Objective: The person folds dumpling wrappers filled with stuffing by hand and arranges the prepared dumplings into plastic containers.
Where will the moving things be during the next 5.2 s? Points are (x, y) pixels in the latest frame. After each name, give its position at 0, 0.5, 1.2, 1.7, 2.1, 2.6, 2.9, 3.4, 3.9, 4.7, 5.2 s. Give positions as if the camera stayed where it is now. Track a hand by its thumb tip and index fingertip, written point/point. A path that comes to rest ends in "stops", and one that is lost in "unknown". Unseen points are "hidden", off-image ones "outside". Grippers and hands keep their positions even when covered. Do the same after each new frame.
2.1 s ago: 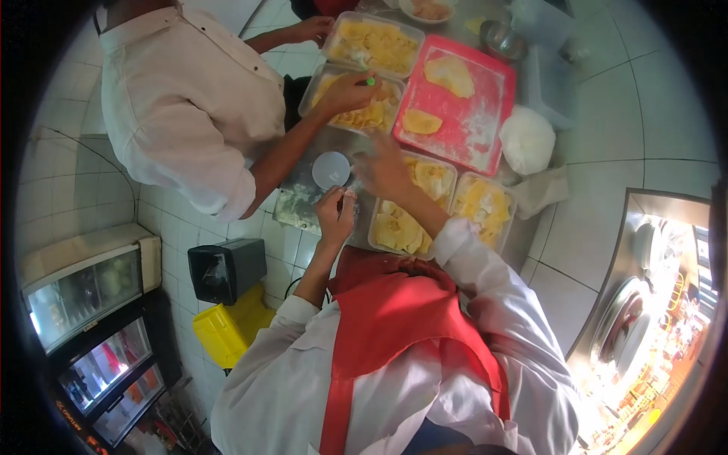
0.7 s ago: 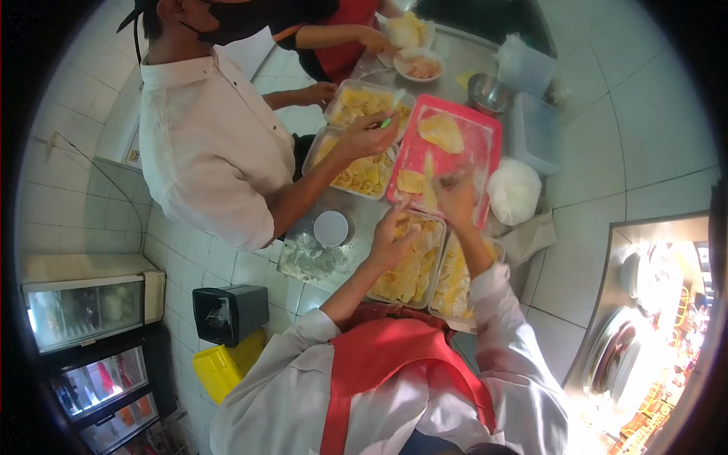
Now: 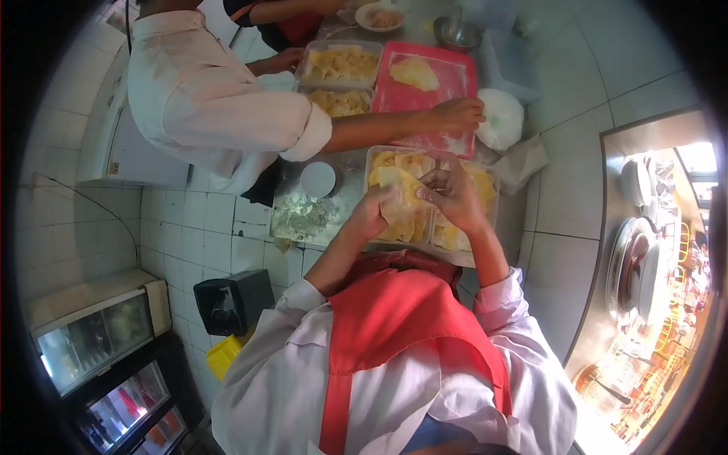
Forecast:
yellow filled dumpling wrapper: (402, 191) (403, 186) (403, 187) (402, 191) (405, 200) (412, 223) (412, 190) (413, 168) hidden hidden hidden
yellow filled dumpling wrapper: hidden hidden hidden hidden hidden hidden hidden hidden hidden (399, 110) (310, 222)
left hand: (393, 183)/(407, 172) (417, 186)/(420, 182) (406, 184)/(406, 179) (406, 181)/(407, 179) (396, 199)/(391, 200) (413, 229)/(414, 206) (412, 191)/(396, 173) (412, 187)/(404, 168) (396, 182)/(390, 169) (380, 160)/(369, 145) (298, 218)/(290, 206)
right hand: (420, 188)/(430, 152) (424, 201)/(420, 171) (430, 199)/(431, 168) (439, 192)/(427, 172) (425, 194)/(435, 151) (429, 215)/(436, 193) (424, 175)/(424, 159) (425, 170)/(424, 157) (413, 130)/(415, 114) (390, 107)/(405, 92) (326, 197)/(328, 180)

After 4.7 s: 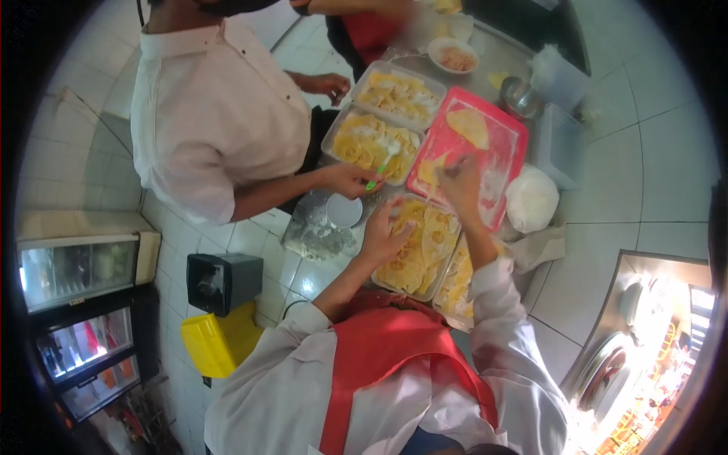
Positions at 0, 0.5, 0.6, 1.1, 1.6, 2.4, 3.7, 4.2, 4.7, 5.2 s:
yellow filled dumpling wrapper: (446, 171) (326, 253) (322, 253) (363, 255) (394, 251) (394, 240) (424, 269) (425, 265) (431, 251) hidden
left hand: (413, 217)/(406, 199) (316, 246)/(311, 232) (316, 250)/(313, 234) (359, 241)/(358, 223) (393, 237)/(399, 227) (397, 238)/(396, 235) (421, 276)/(427, 256) (422, 273)/(422, 247) (423, 259)/(426, 238) (420, 259)/(418, 236)
right hand: (438, 165)/(458, 154) (348, 232)/(354, 214) (348, 232)/(356, 214) (376, 246)/(378, 206) (405, 240)/(418, 217) (416, 253)/(419, 233) (438, 272)/(453, 253) (442, 258)/(449, 244) (445, 246)/(448, 229) (454, 162)/(462, 149)

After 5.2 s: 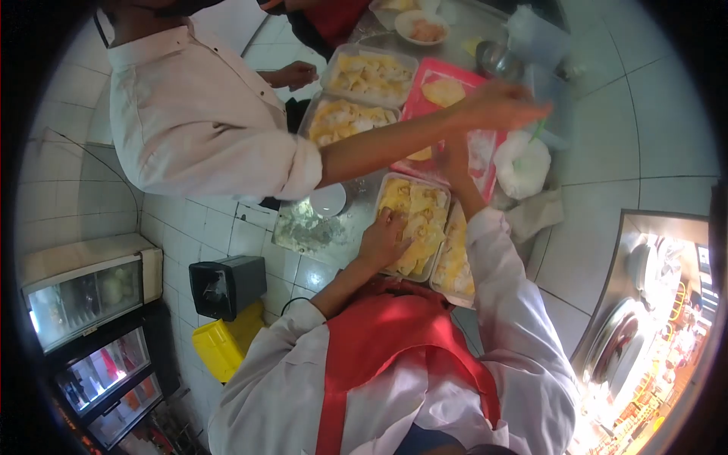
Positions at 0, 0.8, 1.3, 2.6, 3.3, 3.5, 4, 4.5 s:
yellow filled dumpling wrapper: (445, 92) (424, 175) (402, 233) (411, 245) (402, 234) (403, 237) (408, 251) (411, 246)
left hand: (410, 239)/(405, 216) (411, 212)/(406, 189) (395, 233)/(403, 206) (418, 255)/(423, 243) (415, 237)/(412, 223) (416, 242)/(415, 227) (413, 242)/(415, 243) (411, 246)/(413, 243)
right hand: (434, 134)/(440, 120) (433, 154)/(453, 143) (412, 240)/(418, 199) (422, 266)/(439, 228) (426, 248)/(440, 234) (432, 248)/(440, 239) (445, 252)/(441, 243) (425, 251)/(446, 215)

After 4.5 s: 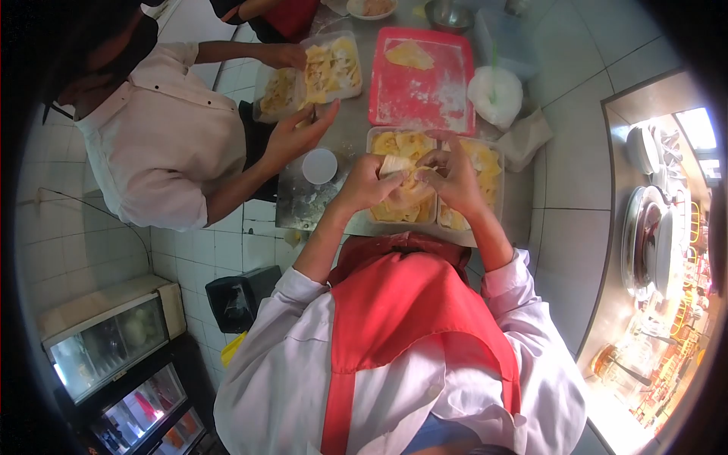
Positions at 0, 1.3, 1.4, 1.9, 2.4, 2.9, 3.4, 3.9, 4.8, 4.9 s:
yellow filled dumpling wrapper: (404, 176) (417, 188) (418, 182) hidden hidden hidden hidden hidden hidden hidden
yellow filled dumpling wrapper: (409, 56) (409, 56) (409, 56) (402, 49) (390, 116) (307, 205) (315, 200) (354, 180) (362, 168) (364, 169)
left hand: (403, 174)/(405, 173) (411, 197)/(406, 172) (410, 196)/(403, 169) (406, 186)/(394, 165) (391, 149)/(382, 135) (303, 200)/(296, 190) (311, 185)/(312, 170) (352, 169)/(359, 168) (360, 160)/(362, 158) (362, 162)/(366, 160)
right hand: (418, 174)/(428, 135) (425, 181)/(422, 165) (427, 176)/(421, 158) (409, 60)/(409, 45) (396, 113)/(405, 98) (332, 177)/(326, 160) (323, 186)/(308, 160) (364, 173)/(360, 139) (386, 162)/(377, 147) (391, 159)/(381, 148)

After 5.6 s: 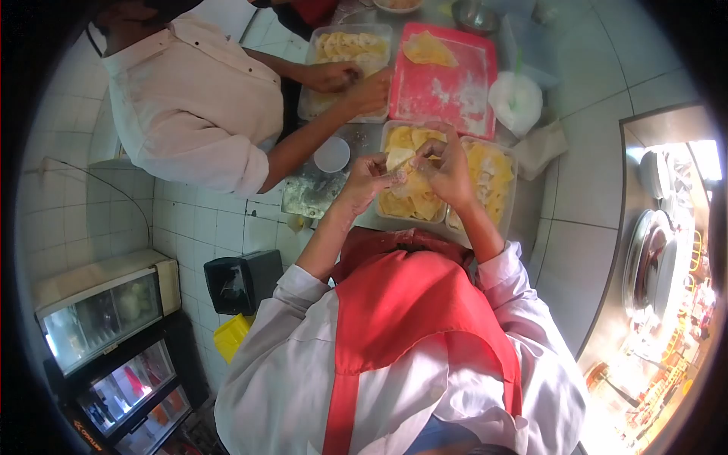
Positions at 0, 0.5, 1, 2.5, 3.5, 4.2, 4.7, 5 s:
yellow filled dumpling wrapper: (404, 166) (426, 215) (427, 206) hidden hidden hidden hidden hidden
green and white plastic spoon: (514, 75) (514, 75) (514, 75) hidden (519, 80) (520, 106) (474, 144) (421, 185)
left hand: (403, 172)/(405, 160) (420, 217)/(412, 201) (425, 205)/(423, 192) (336, 193)/(320, 196) (337, 186)/(324, 183) stops
right hand: (415, 159)/(428, 123) (437, 202)/(437, 183) (431, 193)/(430, 173) (499, 88)/(500, 67) (522, 71)/(526, 65) (532, 106)/(536, 105) (494, 149)/(497, 148) (438, 178)/(443, 175)

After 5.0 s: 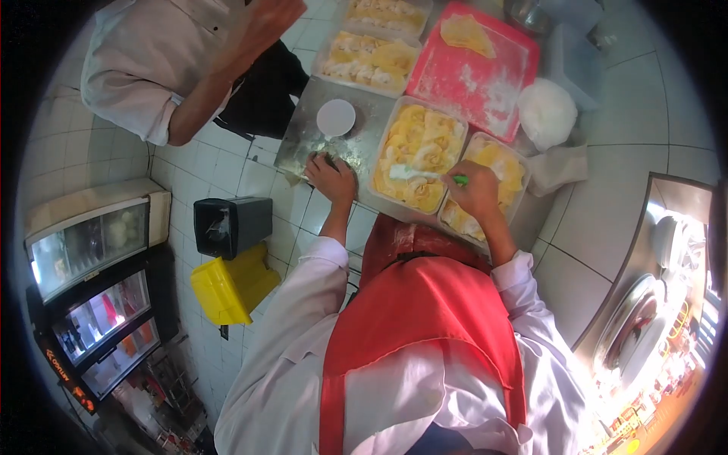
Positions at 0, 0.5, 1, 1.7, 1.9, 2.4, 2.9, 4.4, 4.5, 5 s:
green and white plastic spoon: (428, 175) (446, 133) (568, 131) (511, 121) (456, 123) (475, 139) (472, 163) (553, 150) (521, 160) (467, 178)
right hand: (448, 174)/(454, 172) (461, 136)/(470, 134) (576, 139)/(583, 144) (525, 134)/(530, 135) (472, 129)/(480, 127) (492, 142)/(501, 141) (489, 162)/(500, 160) (559, 158)/(563, 161) (534, 168)/(539, 169) (478, 179)/(488, 179)

